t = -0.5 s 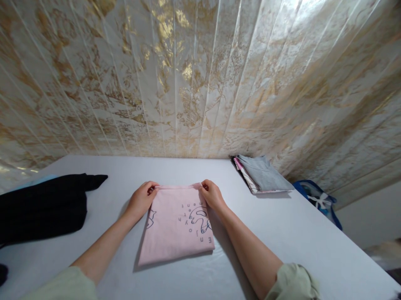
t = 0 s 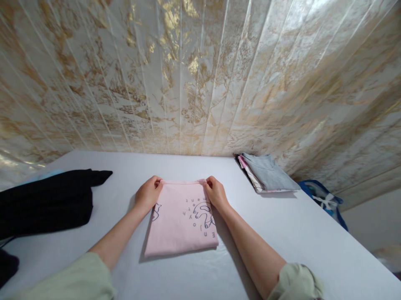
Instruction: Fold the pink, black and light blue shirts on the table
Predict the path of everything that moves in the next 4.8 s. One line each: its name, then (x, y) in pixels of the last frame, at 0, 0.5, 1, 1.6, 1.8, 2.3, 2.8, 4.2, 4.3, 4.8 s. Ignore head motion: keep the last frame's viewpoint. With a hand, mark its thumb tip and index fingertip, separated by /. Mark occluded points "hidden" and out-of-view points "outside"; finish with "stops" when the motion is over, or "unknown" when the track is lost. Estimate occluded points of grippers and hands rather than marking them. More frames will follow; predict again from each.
pink printed shirt: (182, 215) (182, 215) (182, 216) (194, 148) (188, 194) (186, 196) stops
left hand: (162, 182)/(162, 183) (163, 187)/(160, 189) (163, 188)/(161, 188) (164, 153)/(168, 152) (158, 209)/(164, 209) (178, 217)/(187, 215) (167, 208)/(165, 208) (161, 208)/(164, 205) (163, 207)/(162, 204) (159, 212)/(160, 213)
right hand: (205, 183)/(204, 185) (206, 187)/(206, 186) (205, 187)/(205, 188) (223, 156)/(221, 153) (225, 206)/(216, 202) (209, 213)/(201, 211) (207, 202)/(206, 201) (212, 198)/(212, 204) (215, 196)/(215, 202) (213, 206)/(212, 207)

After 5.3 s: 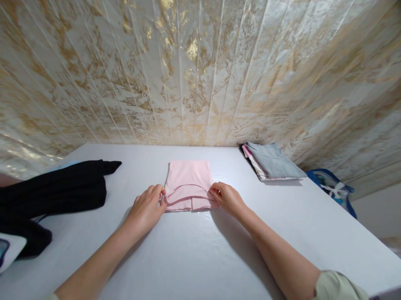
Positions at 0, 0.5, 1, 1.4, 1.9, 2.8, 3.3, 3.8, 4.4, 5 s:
pink printed shirt: (189, 184) (190, 184) (190, 185) (189, 187) (192, 203) (185, 206) (180, 209) (178, 209) (177, 208) (178, 214)
left hand: (161, 201)/(164, 198) (166, 199)/(166, 196) (165, 201)/(164, 199) (169, 213)/(170, 213) (177, 188)/(183, 190) (170, 199)/(175, 196) (158, 179)/(156, 179) unknown
right hand: (214, 192)/(211, 196) (219, 189)/(218, 191) (216, 198)/(216, 192) (223, 194)/(219, 191) (215, 209)/(216, 215) (208, 203)/(205, 205) (179, 184)/(176, 178) (172, 183)/(170, 184) (173, 182)/(171, 184) (161, 191)/(158, 183)

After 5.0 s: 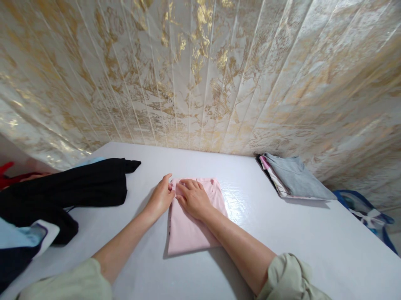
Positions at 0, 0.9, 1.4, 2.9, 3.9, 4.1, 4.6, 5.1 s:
pink printed shirt: (193, 222) (194, 222) (203, 216) (216, 217) (206, 206) (202, 207) (200, 206) (203, 215)
left hand: (171, 190)/(172, 175) (168, 183)/(169, 181) (179, 191)/(181, 189) (205, 177)/(210, 174) (207, 221)/(211, 210) (221, 247)/(218, 222) (219, 253)/(219, 224) (221, 247)/(220, 219)
right hand: (178, 195)/(175, 187) (177, 198)/(173, 188) (221, 174)/(214, 169) (222, 183)/(216, 179) (194, 185)/(193, 184) (193, 184)/(194, 184) (184, 182)/(185, 182) (210, 194)/(202, 187)

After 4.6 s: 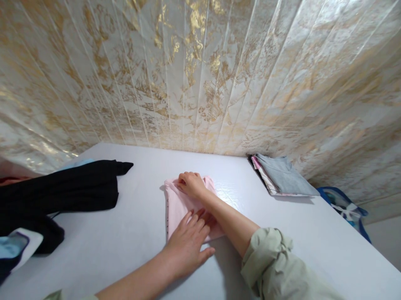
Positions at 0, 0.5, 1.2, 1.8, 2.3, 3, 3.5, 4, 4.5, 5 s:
pink printed shirt: (194, 207) (198, 216) (198, 216) (198, 216) (198, 216) (198, 216) (198, 216) (198, 216) (194, 219) (195, 220)
left hand: (213, 252)/(213, 224) (215, 246)/(214, 219) (171, 202)/(170, 198) (186, 193)/(189, 193) (191, 223)/(188, 202) (185, 176)/(184, 178) (197, 200)/(199, 189) (156, 200)/(153, 197) (168, 198)/(161, 198) (169, 201)/(158, 208)
right hand: (178, 184)/(180, 184) (204, 194)/(197, 188) (200, 214)/(198, 198) (199, 215)/(202, 196) (196, 218)/(198, 196) (193, 223)/(194, 200) (195, 221)/(195, 202) (218, 201)/(214, 193) (211, 202)/(214, 197) (211, 202)/(212, 202)

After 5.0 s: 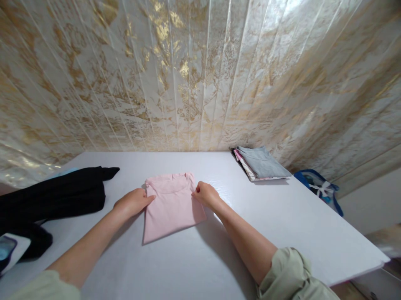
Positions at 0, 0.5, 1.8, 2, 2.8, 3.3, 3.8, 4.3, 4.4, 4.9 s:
pink printed shirt: (172, 204) (180, 199) (228, 168) (267, 150) (268, 151) (263, 156) (263, 158) stops
left hand: (155, 197)/(145, 205) (163, 188)/(158, 188) (182, 181)/(182, 176) (183, 180)/(183, 178) (185, 181)/(184, 180) (185, 181)/(184, 181) stops
right hand: (196, 194)/(197, 194) (200, 188)/(200, 179) (226, 169)/(224, 173) (267, 151)/(263, 153) (263, 151)/(265, 152) (275, 153)/(269, 151) (284, 164)/(280, 157) (257, 155)/(266, 154) (255, 157)/(263, 155) (256, 158)/(262, 156)

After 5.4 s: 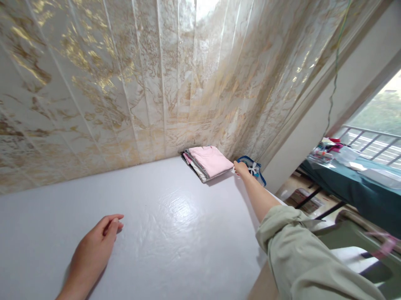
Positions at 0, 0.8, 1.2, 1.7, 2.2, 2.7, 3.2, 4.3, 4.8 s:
black shirt: hidden hidden hidden hidden hidden hidden hidden (84, 245) (95, 232)
left hand: (118, 221)/(121, 219) (118, 222)/(122, 219) (119, 222)/(125, 221) (113, 228)/(124, 223) (98, 259)/(109, 247) unknown
right hand: (234, 161)/(233, 164) (224, 155)/(227, 154) (207, 164)/(212, 164) (175, 190)/(177, 182) (176, 193)/(176, 186) (177, 194)/(176, 187) (177, 193)/(176, 188) (187, 211)/(169, 201) (184, 192)/(183, 193)

